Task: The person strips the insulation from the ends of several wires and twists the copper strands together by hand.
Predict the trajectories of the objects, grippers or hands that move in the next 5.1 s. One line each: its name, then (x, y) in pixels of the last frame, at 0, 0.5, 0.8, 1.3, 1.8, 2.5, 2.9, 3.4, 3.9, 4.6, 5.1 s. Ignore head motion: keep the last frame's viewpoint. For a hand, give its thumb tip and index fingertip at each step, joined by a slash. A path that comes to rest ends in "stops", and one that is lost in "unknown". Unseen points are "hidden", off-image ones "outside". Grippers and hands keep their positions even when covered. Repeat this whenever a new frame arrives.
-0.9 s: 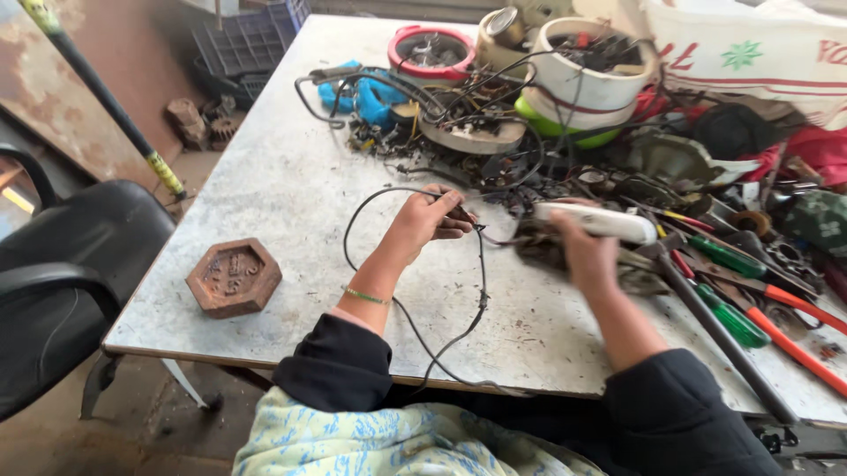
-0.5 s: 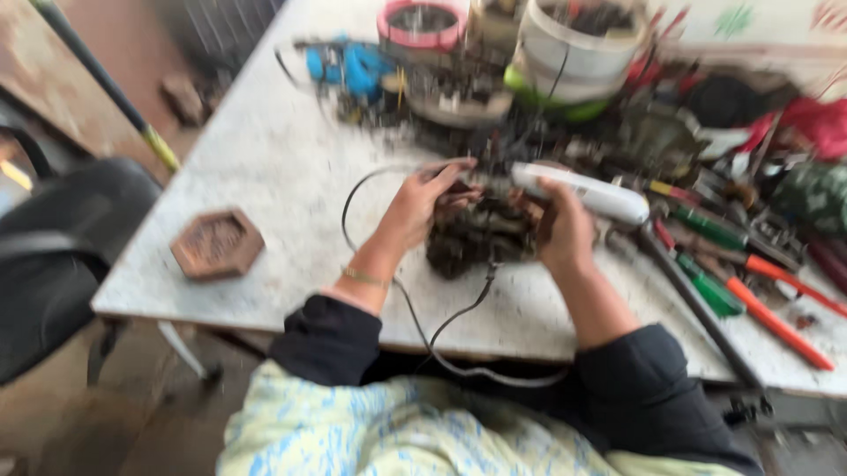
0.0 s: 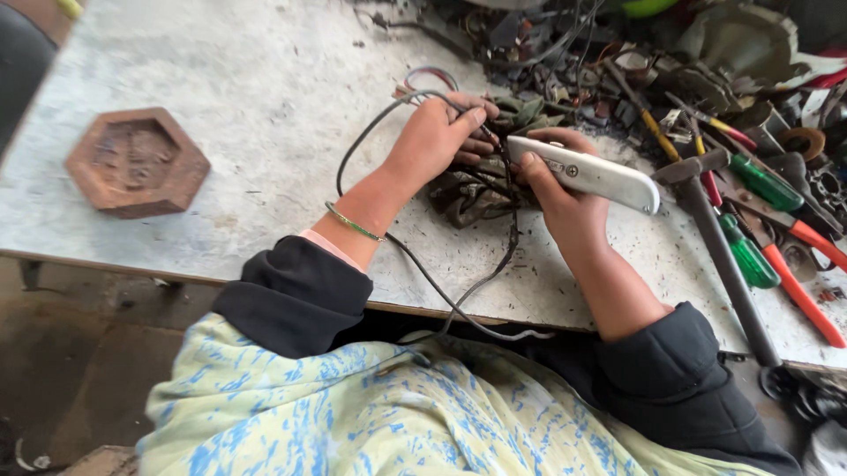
silver utility knife: (582, 173) (575, 178) (575, 170) (578, 172) (578, 175) (585, 170) (599, 108) (627, 141) (569, 120) (585, 113) (571, 118)
black electrical cable: (513, 205) (510, 197) (510, 198) (511, 198) (509, 199) (514, 199) (509, 166) (493, 185) (501, 187) (507, 189) (483, 189)
olive green rag: (498, 169) (498, 169) (498, 169) (498, 169) (498, 169) (498, 169) (531, 88) (513, 101) (561, 74) (547, 84) (547, 84)
left hand: (481, 111)/(494, 115) (479, 110)/(488, 118) (480, 111)/(488, 116) (479, 111)/(487, 116) (480, 112)/(488, 120) (476, 96)/(487, 102) (469, 66)/(484, 74) (470, 117)/(473, 106) (482, 116)/(485, 111) (499, 117)/(494, 116) (478, 118)/(474, 94)
right hand: (527, 156)/(536, 136) (521, 160)/(532, 136) (522, 158)/(531, 134) (524, 160)/(533, 136) (522, 161)/(530, 140) (530, 155)/(541, 131) (551, 95)/(562, 79) (565, 119)/(570, 97) (521, 110)/(530, 86) (545, 108)/(546, 87) (536, 121)/(538, 96)

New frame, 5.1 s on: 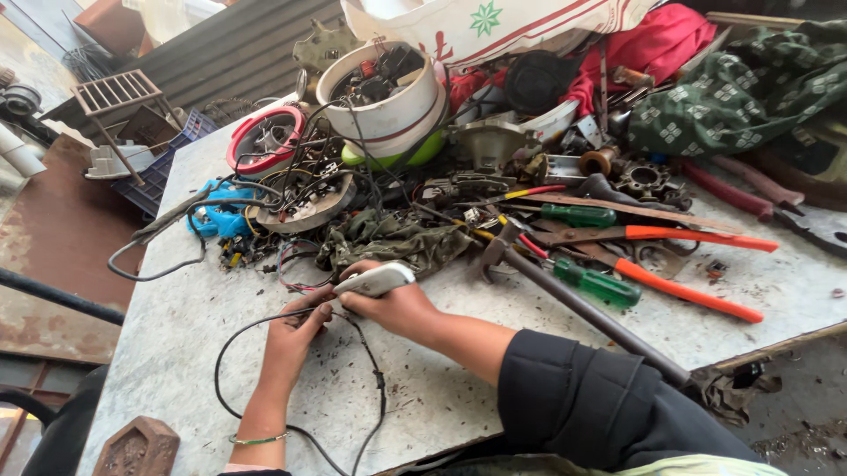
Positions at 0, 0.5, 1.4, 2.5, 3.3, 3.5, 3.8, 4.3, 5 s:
silver utility knife: (375, 279) (361, 303) (347, 378) (379, 297) (370, 309) stops
black electrical cable: (368, 348) (367, 355) (334, 318) (356, 345) (363, 347) (363, 346) (366, 343) (371, 339) (373, 337)
left hand: (328, 307)/(328, 289) (320, 303)/(322, 286) (300, 307)/(306, 291) (319, 310)/(322, 294) (324, 308)/(325, 296) (324, 308)/(325, 296) (325, 305)/(329, 293) (323, 298)/(329, 289) (325, 297)/(332, 289)
right hand: (342, 300)/(342, 281) (331, 334)/(322, 309) (349, 414)/(316, 386) (350, 320)/(347, 299) (344, 328)/(340, 305) (341, 327)/(340, 308) stops

